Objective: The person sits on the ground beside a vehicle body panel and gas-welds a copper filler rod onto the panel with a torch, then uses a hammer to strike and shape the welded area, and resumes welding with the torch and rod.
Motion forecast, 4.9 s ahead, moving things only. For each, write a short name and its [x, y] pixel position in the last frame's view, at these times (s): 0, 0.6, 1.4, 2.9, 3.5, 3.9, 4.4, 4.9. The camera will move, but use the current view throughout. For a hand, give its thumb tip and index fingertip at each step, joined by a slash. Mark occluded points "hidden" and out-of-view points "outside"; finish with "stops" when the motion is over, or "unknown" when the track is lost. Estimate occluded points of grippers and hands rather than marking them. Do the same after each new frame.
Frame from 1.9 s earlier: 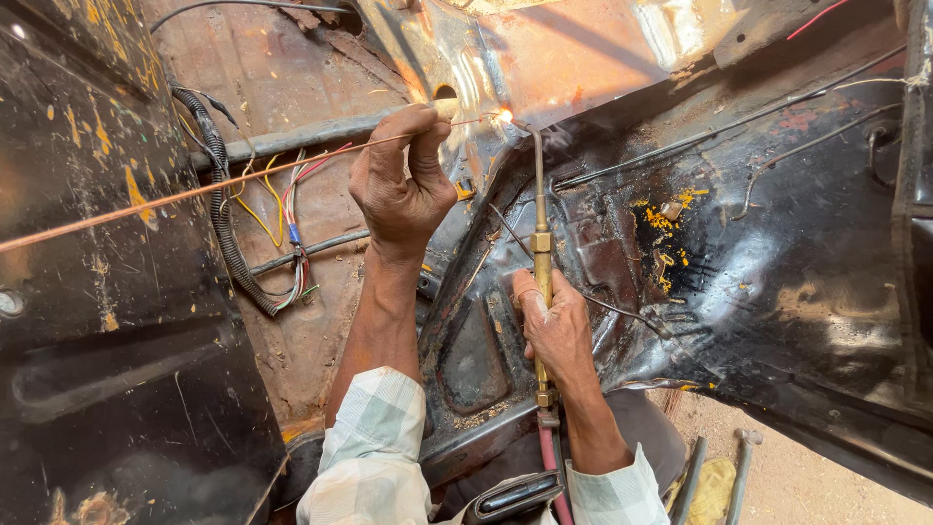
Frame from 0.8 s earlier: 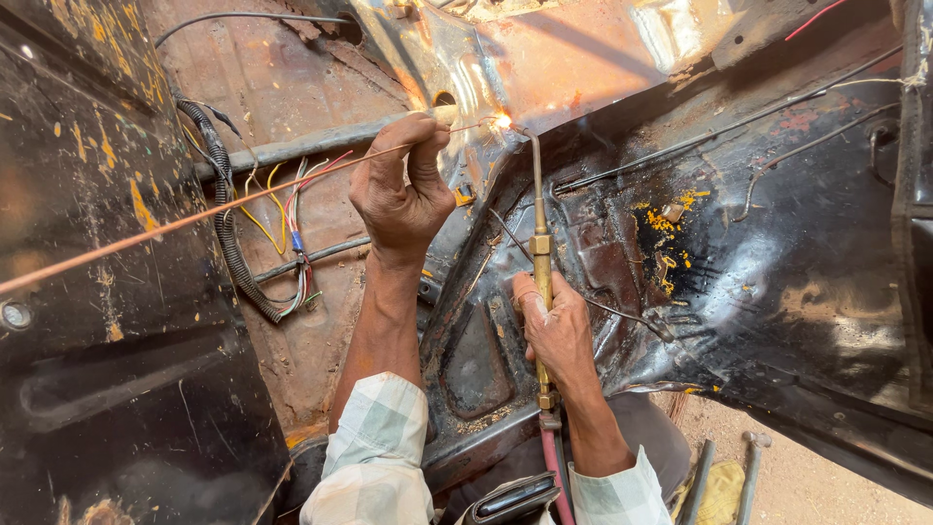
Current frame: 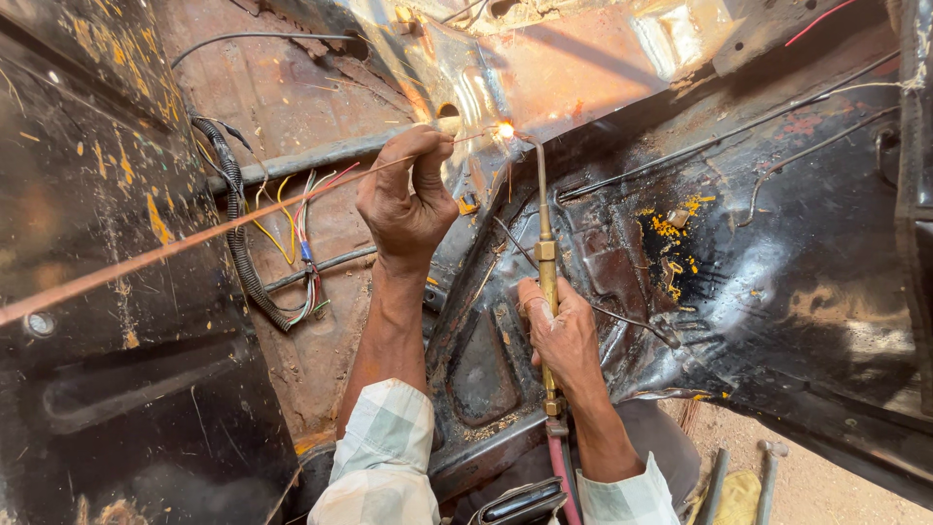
right hand: [524, 281]/[527, 309] [522, 281]/[526, 307] [520, 280]/[528, 309] [521, 280]/[523, 298] [518, 280]/[522, 302] [506, 290]/[512, 295] stops

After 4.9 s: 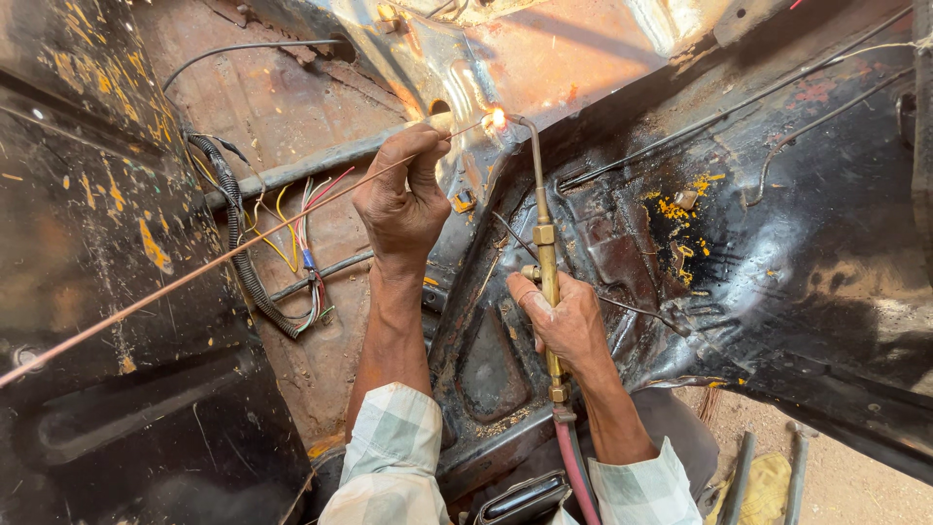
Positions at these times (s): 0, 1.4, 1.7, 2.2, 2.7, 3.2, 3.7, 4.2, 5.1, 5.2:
thin copper filler rod: [248, 245] [239, 253] [240, 256] [237, 258] [229, 262] [229, 264] [231, 262] [231, 266] [239, 298] [245, 297]

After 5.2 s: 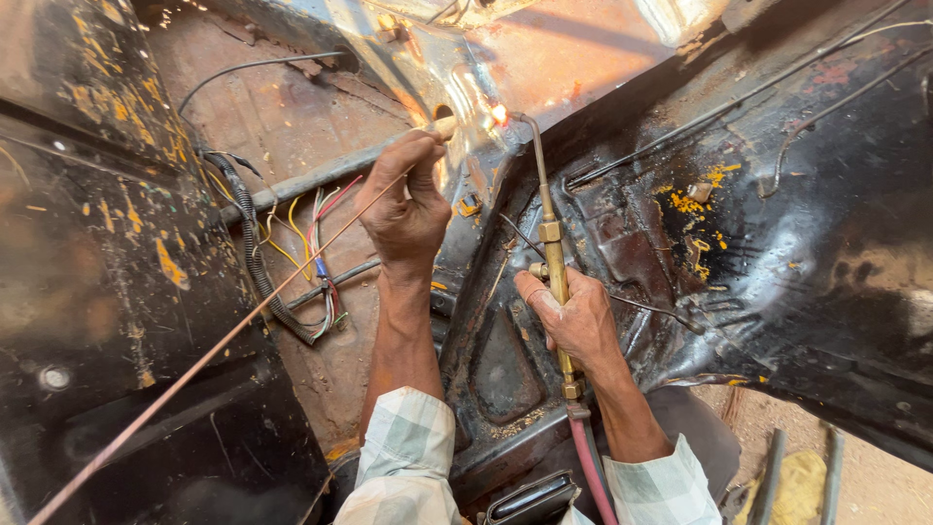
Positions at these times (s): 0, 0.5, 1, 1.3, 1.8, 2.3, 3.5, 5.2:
brass gas welding torch: [553, 254] [712, 332] [654, 233] [642, 223] [633, 222] [634, 221] [635, 222] outside
thin copper filler rod: [262, 306] [258, 281] [252, 266] [266, 272] [265, 270] [275, 268] [278, 262] hidden
left hand: [434, 145]/[428, 142] [372, 134]/[360, 126] [372, 116]/[366, 106] [372, 122]/[366, 110] [368, 127]/[362, 113] [376, 125]/[368, 109] [377, 122]/[369, 107] unknown
right hand: [520, 279]/[529, 282] [639, 345]/[655, 323] [617, 228]/[618, 257] [606, 222]/[611, 254] [599, 224]/[608, 257] [599, 224]/[606, 257] [600, 227]/[609, 260] [753, 518]/outside

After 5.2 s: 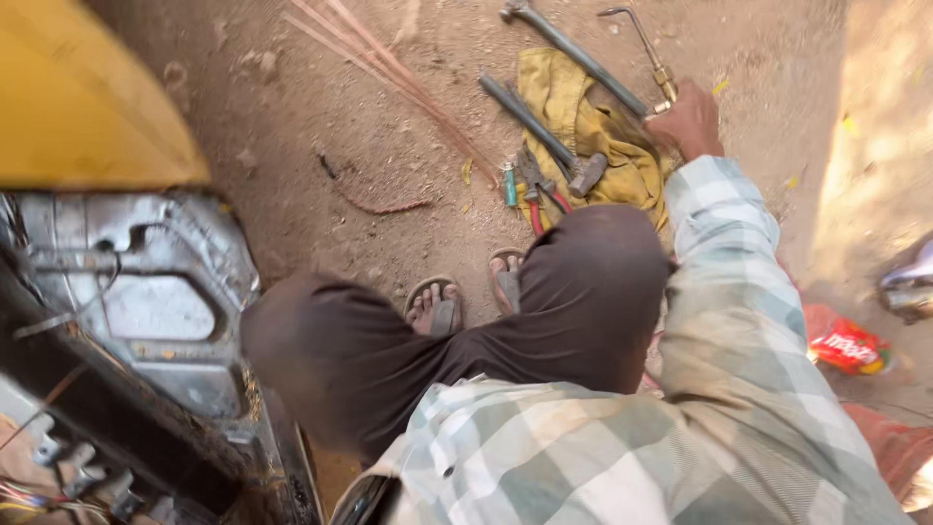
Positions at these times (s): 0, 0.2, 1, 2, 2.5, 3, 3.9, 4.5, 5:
brass gas welding torch: [668, 88] [653, 99] [651, 98] [681, 129] hidden hidden [531, 139] stops
short metal-handled hammer with a block head: [545, 137] [545, 137] [545, 137] [530, 127] [648, 72] outside outside outside outside
right hand: [643, 111]/[668, 87] [631, 115]/[649, 99] [611, 124]/[655, 100] [646, 117]/[665, 151] [664, 79]/[656, 75] [177, 227]/[192, 212] [119, 170]/[111, 114] [50, 118]/[29, 99] [6, 77]/[0, 44]

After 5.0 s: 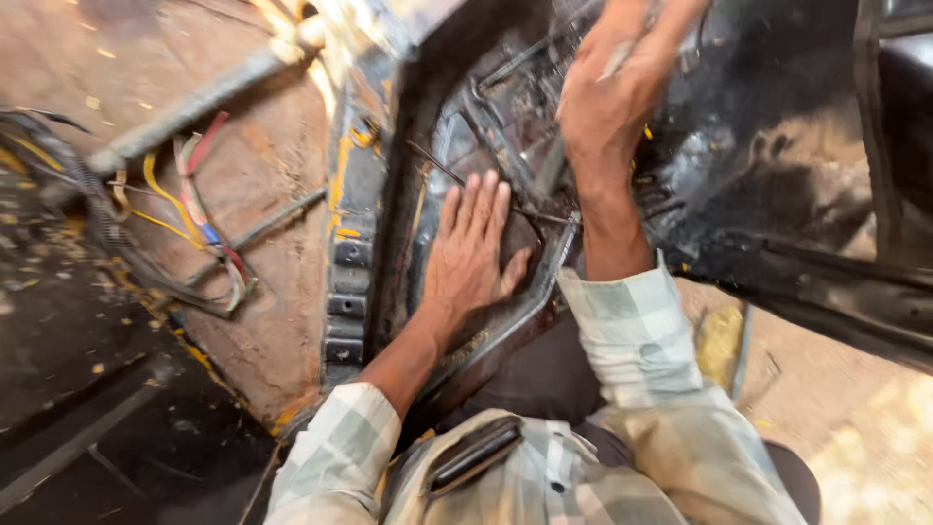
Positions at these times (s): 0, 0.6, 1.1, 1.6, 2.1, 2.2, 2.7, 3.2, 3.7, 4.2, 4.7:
short metal-handled hammer with a block head: [590, 95] [578, 44] [581, 77] [540, 35] [522, 47] [557, 45] [587, 98] [706, 55] [499, 36] [563, 47] [498, 67]
left hand: [523, 250]/[499, 183] [529, 253]/[501, 185] [532, 256]/[502, 188] [524, 256]/[499, 182] [529, 256]/[503, 182] [535, 260]/[506, 186] [540, 256]/[508, 187] [530, 251]/[505, 190] [504, 233]/[509, 180] [512, 235]/[512, 185] [506, 245]/[507, 197]
right hand: [609, 12]/outside outside [608, 19]/[617, 6] [543, 7]/outside [555, 6]/outside [541, 34]/[573, 15] [583, 80]/[598, 64] [654, 73]/[700, 22] [506, 76]/[513, 15] [531, 91]/[547, 31] [507, 105]/[519, 57]

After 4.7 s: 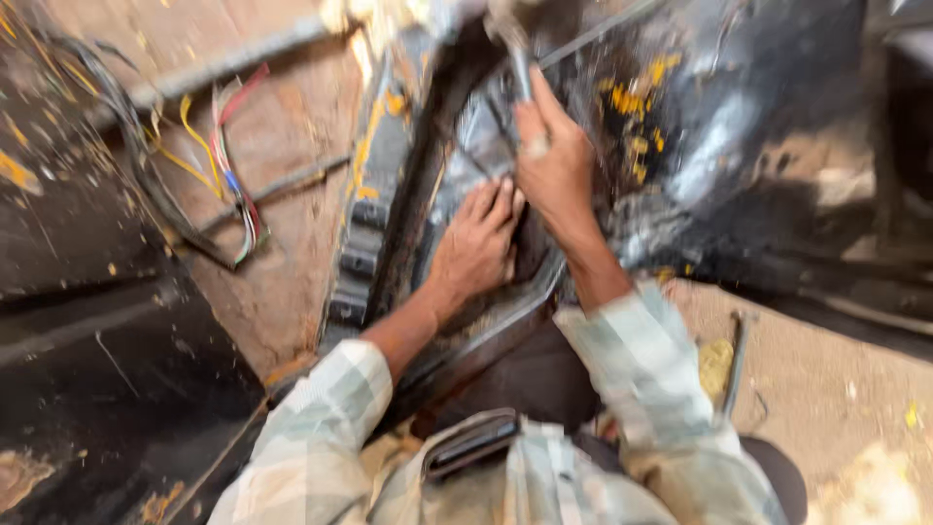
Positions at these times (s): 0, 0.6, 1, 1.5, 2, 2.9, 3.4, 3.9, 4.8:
short metal-handled hammer with a block head: [522, 76] [553, 89] [513, 80] [522, 90] [583, 85] [539, 83] [533, 79] [554, 87] [539, 105]
left hand: [509, 250]/[516, 202] [507, 247]/[515, 193] [506, 248]/[513, 199] [494, 249]/[503, 194] [488, 251]/[501, 195] [482, 254]/[495, 195] [475, 254]/[489, 196] stops
right hand: [527, 109]/[544, 67] [555, 108]/[567, 65] [533, 116]/[550, 68] [521, 114]/[539, 76] [561, 110]/[591, 73] [550, 81]/[583, 46] [544, 59]/[546, 36] [581, 54]/[596, 30] [547, 64]/[551, 52]

